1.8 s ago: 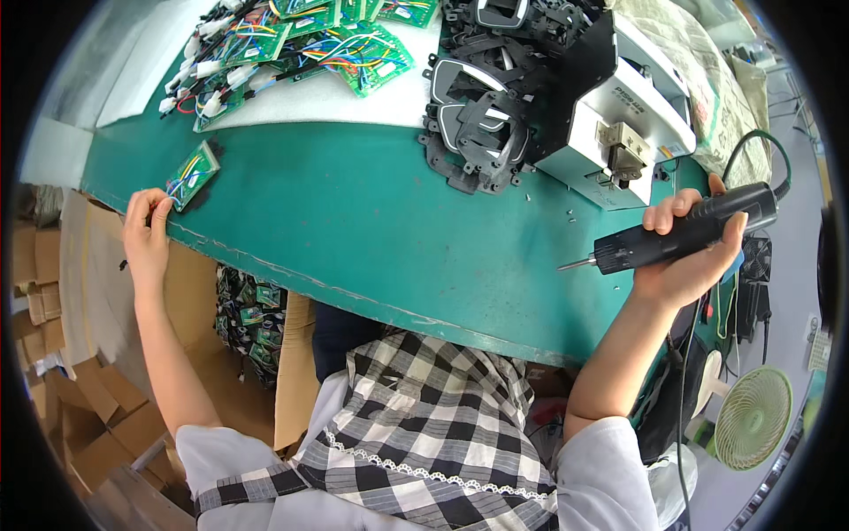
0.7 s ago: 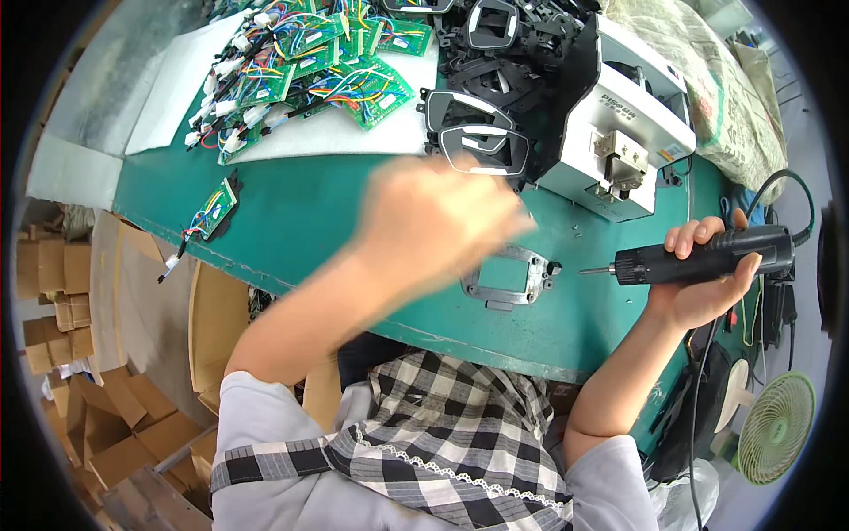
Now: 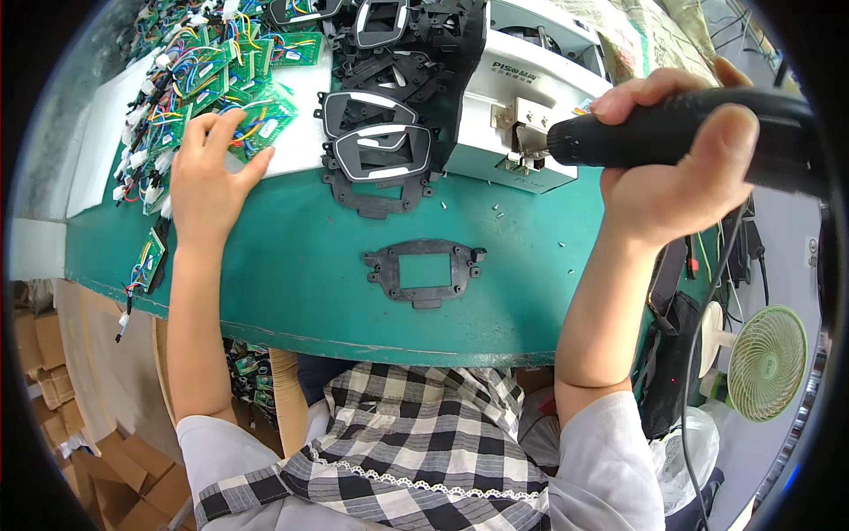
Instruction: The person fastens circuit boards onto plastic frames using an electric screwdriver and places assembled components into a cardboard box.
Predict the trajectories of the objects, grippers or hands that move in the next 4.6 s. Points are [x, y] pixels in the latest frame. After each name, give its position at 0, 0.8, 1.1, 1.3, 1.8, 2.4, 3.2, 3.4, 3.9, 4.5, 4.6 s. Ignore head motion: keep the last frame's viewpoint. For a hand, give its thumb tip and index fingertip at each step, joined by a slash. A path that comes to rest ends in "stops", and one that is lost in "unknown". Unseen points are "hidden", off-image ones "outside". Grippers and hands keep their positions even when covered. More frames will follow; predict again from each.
black electric screwdriver: [683, 135] [632, 162] [608, 184] [594, 180] [579, 181] [659, 116] [599, 213] [598, 234] [591, 239] [653, 134] [633, 143]
green circuit board with wires: [260, 123] [417, 262] [423, 268] [422, 267] [423, 269] [429, 260] [429, 254] [428, 255] [429, 255] [433, 262] [434, 262]
black plastic frame: [424, 271] [424, 271] [430, 290] [428, 291] [429, 291] [436, 281] [434, 278] [431, 279] [433, 279] stops
left hand: [258, 150]/[238, 114] [392, 289]/[396, 241] [402, 295]/[412, 250] [401, 294]/[412, 250] [404, 294]/[415, 249] [405, 293]/[393, 242] [409, 283]/[391, 246] [408, 282]/[390, 246] [405, 286]/[393, 246] [407, 290]/[402, 251] [407, 289]/[404, 252]
right hand: [747, 128]/[705, 56] [698, 141]/[648, 74] [613, 185]/[598, 105] [580, 192]/[571, 105] [543, 206]/[534, 108] [703, 67]/[675, 38] [589, 238]/[578, 134] [590, 259]/[586, 142] [598, 262]/[578, 149] [715, 93]/[672, 49] [701, 103]/[650, 50]

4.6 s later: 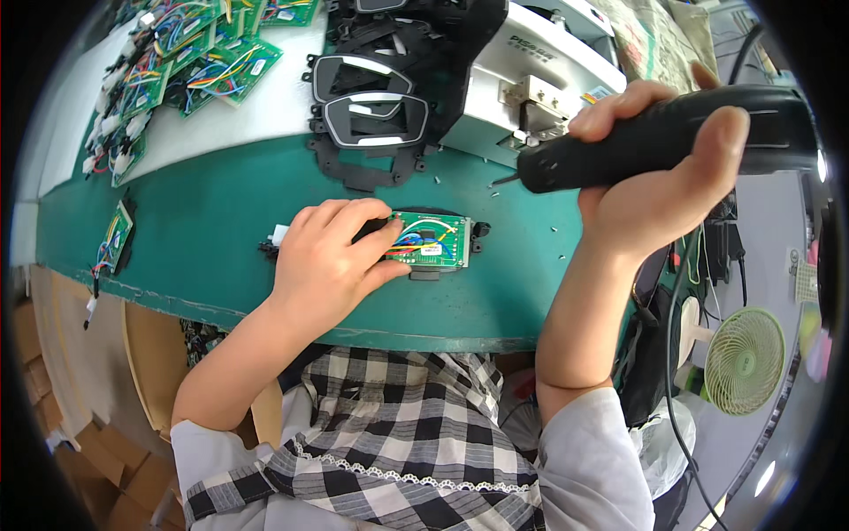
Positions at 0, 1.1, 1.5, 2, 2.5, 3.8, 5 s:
black electric screwdriver: [661, 139] [693, 130] [669, 123] [537, 174] [517, 181] [626, 208] [700, 145]
green circuit board with wires: [427, 242] [427, 243] [423, 241] [415, 239] [409, 235] [128, 233] [128, 233]
black plastic frame: [430, 267] [431, 268] [427, 269] [426, 272] [419, 264] [137, 243] [137, 243]
black plastic frame: hidden hidden hidden hidden hidden [340, 170] [450, 260]
left hand: [394, 270]/[394, 229] [393, 274]/[394, 232] [391, 280]/[389, 230] [400, 269]/[395, 226] [394, 275]/[390, 226] [379, 127]/[351, 119] [203, 104]/[173, 45]
right hand: [741, 119]/[682, 54] [777, 130]/[717, 53] [751, 116]/[690, 46] [475, 236]/[490, 83] [600, 187]/[530, 69] [708, 203]/[661, 134] [773, 154]/[729, 81]

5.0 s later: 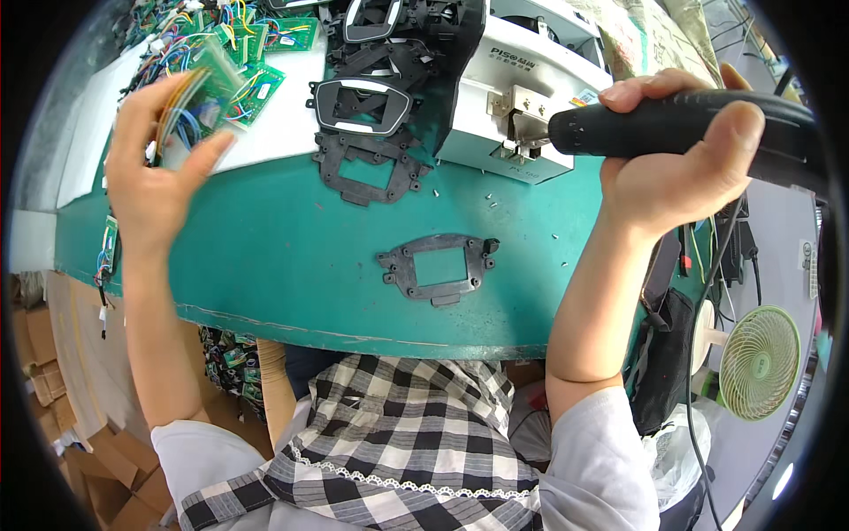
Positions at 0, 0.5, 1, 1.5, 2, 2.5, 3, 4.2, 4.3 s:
black electric screwdriver: [683, 131] [651, 173] [619, 184] [607, 186] [639, 169] [651, 111] [600, 193] [556, 117] [533, 115]
green circuit board with wires: [202, 101] [417, 255] [441, 265] [443, 265] [441, 262] [432, 247] stops
black plastic frame: [438, 267] [438, 267] [452, 286] [452, 286] [449, 283] [439, 270] stops
left hand: [210, 129]/[179, 76] [404, 281]/[394, 232] [433, 298]/[427, 250] [433, 298]/[431, 248] [429, 299]/[428, 246] [413, 286]/[418, 233] [410, 277]/[413, 224] [404, 277]/[393, 239] [405, 277]/[395, 242]
right hand: [756, 126]/[710, 61] [722, 159]/[667, 84] [631, 163]/[610, 110] [607, 193]/[594, 115] [697, 161]/[656, 89] [717, 85]/[670, 38] [596, 210]/[578, 121] [645, 93]/[553, 19] [593, 94]/[508, 19]

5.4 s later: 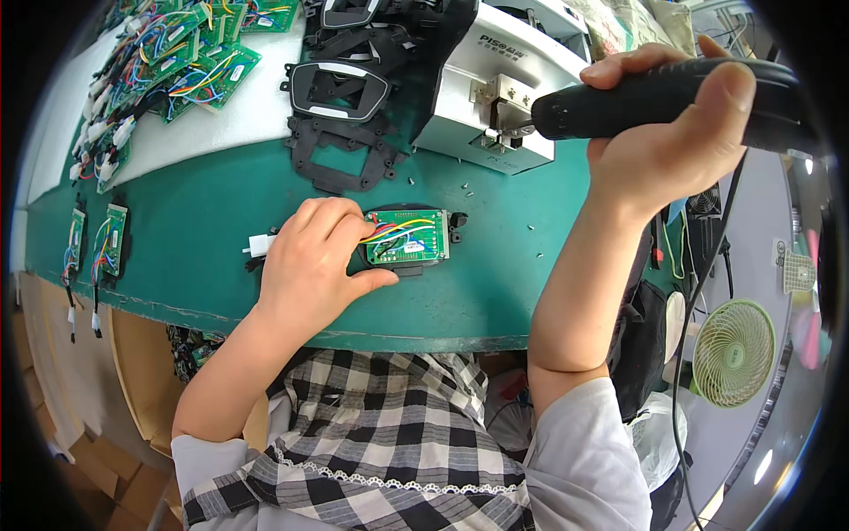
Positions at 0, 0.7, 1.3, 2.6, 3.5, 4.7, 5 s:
black electric screwdriver: [666, 104] [516, 164] [464, 159] [590, 199] [581, 187] [661, 130] [614, 174]
green circuit board with wires: [406, 236] [389, 238] [400, 262] [107, 248] stops
black plastic frame: [411, 263] [410, 267] [406, 271] [119, 258] stops
green circuit board with wires: hidden hidden hidden hidden [169, 33] [352, 230] [383, 260]
black plastic frame: hidden hidden hidden [340, 84] [389, 263] [389, 263] [396, 280]
left hand: [379, 278]/[368, 232] [388, 268]/[371, 223] [389, 265]/[377, 223] [312, 105]/[323, 70] [160, 59]/[144, 40] [337, 267]/[323, 212] [374, 295]/[364, 244]
right hand: [745, 85]/[692, 39] [498, 193]/[466, 66] [381, 262]/[388, 94] [678, 190]/[620, 123] [659, 170]/[607, 113] [732, 129]/[685, 64] [681, 176]/[615, 94]

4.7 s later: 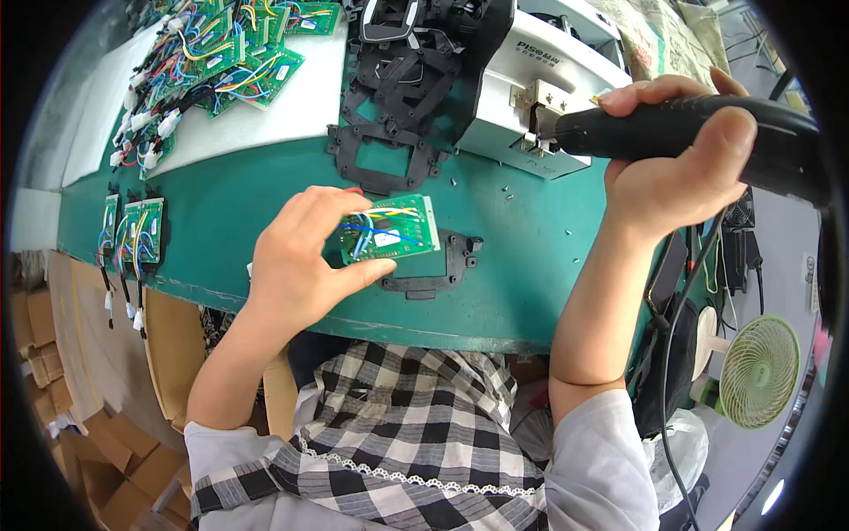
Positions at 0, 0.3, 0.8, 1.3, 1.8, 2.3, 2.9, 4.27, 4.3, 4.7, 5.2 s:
black electric screwdriver: [686, 134] [642, 178] [611, 178] [595, 190] [692, 114] [624, 197] [614, 194] [515, 80] [518, 86] [704, 120] [653, 168]
green circuit board with wires: [391, 228] [421, 259] [421, 262] [421, 260] [433, 245] [435, 235] [436, 236] [434, 247] [433, 248] [445, 246] [447, 243]
black plastic frame: [427, 263] [432, 279] [430, 285] [431, 283] [441, 271] [442, 261] [442, 262] [449, 272] stops
left hand: [375, 263]/[364, 209] [409, 292]/[403, 243] [407, 290]/[405, 244] [409, 293]/[404, 247] [420, 276]/[399, 218] [420, 268]/[393, 220] [415, 270]/[395, 231] [423, 269]/[415, 235] [424, 269]/[416, 235] [419, 285]/[409, 238] [422, 282]/[414, 232]
right hand: [750, 129]/[708, 68] [704, 178]/[643, 99] [621, 194]/[585, 99] [555, 234]/[544, 111] [755, 95]/[710, 50] [650, 216]/[612, 114] [638, 217]/[598, 122] [425, 127]/[447, 52] [428, 130]/[449, 52] [785, 114]/[732, 55] [755, 166]/[664, 69]

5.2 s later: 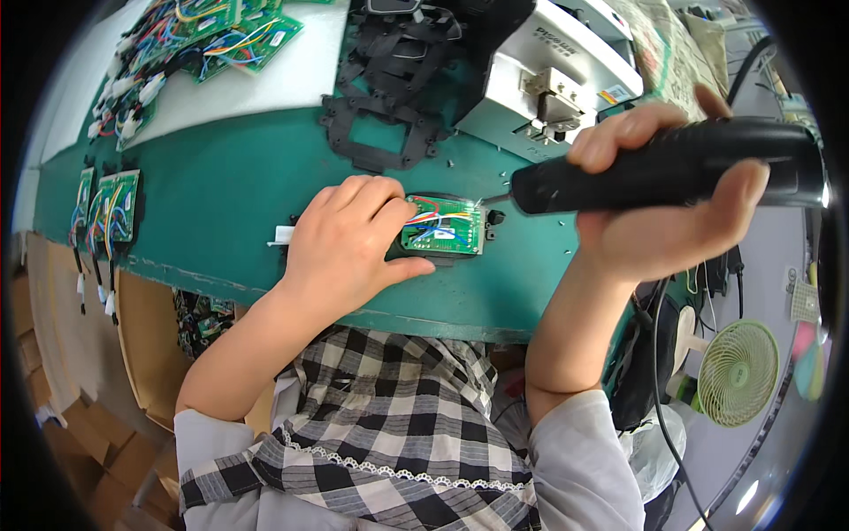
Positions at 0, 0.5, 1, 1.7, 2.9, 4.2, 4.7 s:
black electric screwdriver: [667, 169] [569, 164] [623, 187] [615, 187] [707, 182] [643, 174] [633, 172]
green circuit board with wires: [442, 227] [421, 230] [400, 219] [149, 200] stops
black plastic frame: [444, 255] [441, 259] [417, 242] [161, 210] stops
green circuit board with wires: hidden hidden hidden hidden outside [432, 240] [430, 241]
black plastic frame: hidden hidden hidden [416, 51] [436, 242] [440, 266] [438, 267]
left hand: [412, 267]/[408, 214] [415, 259]/[404, 211] [381, 262]/[367, 205] [417, 60]/[433, 54] [195, 3]/outside [406, 275]/[414, 221] [407, 275]/[410, 220]
right hand: [766, 180]/[683, 78] [517, 225]/[509, 84] [738, 197]/[670, 88] [700, 184]/[644, 113] [788, 216]/[747, 126] [664, 182]/[625, 97] [646, 197]/[599, 94]

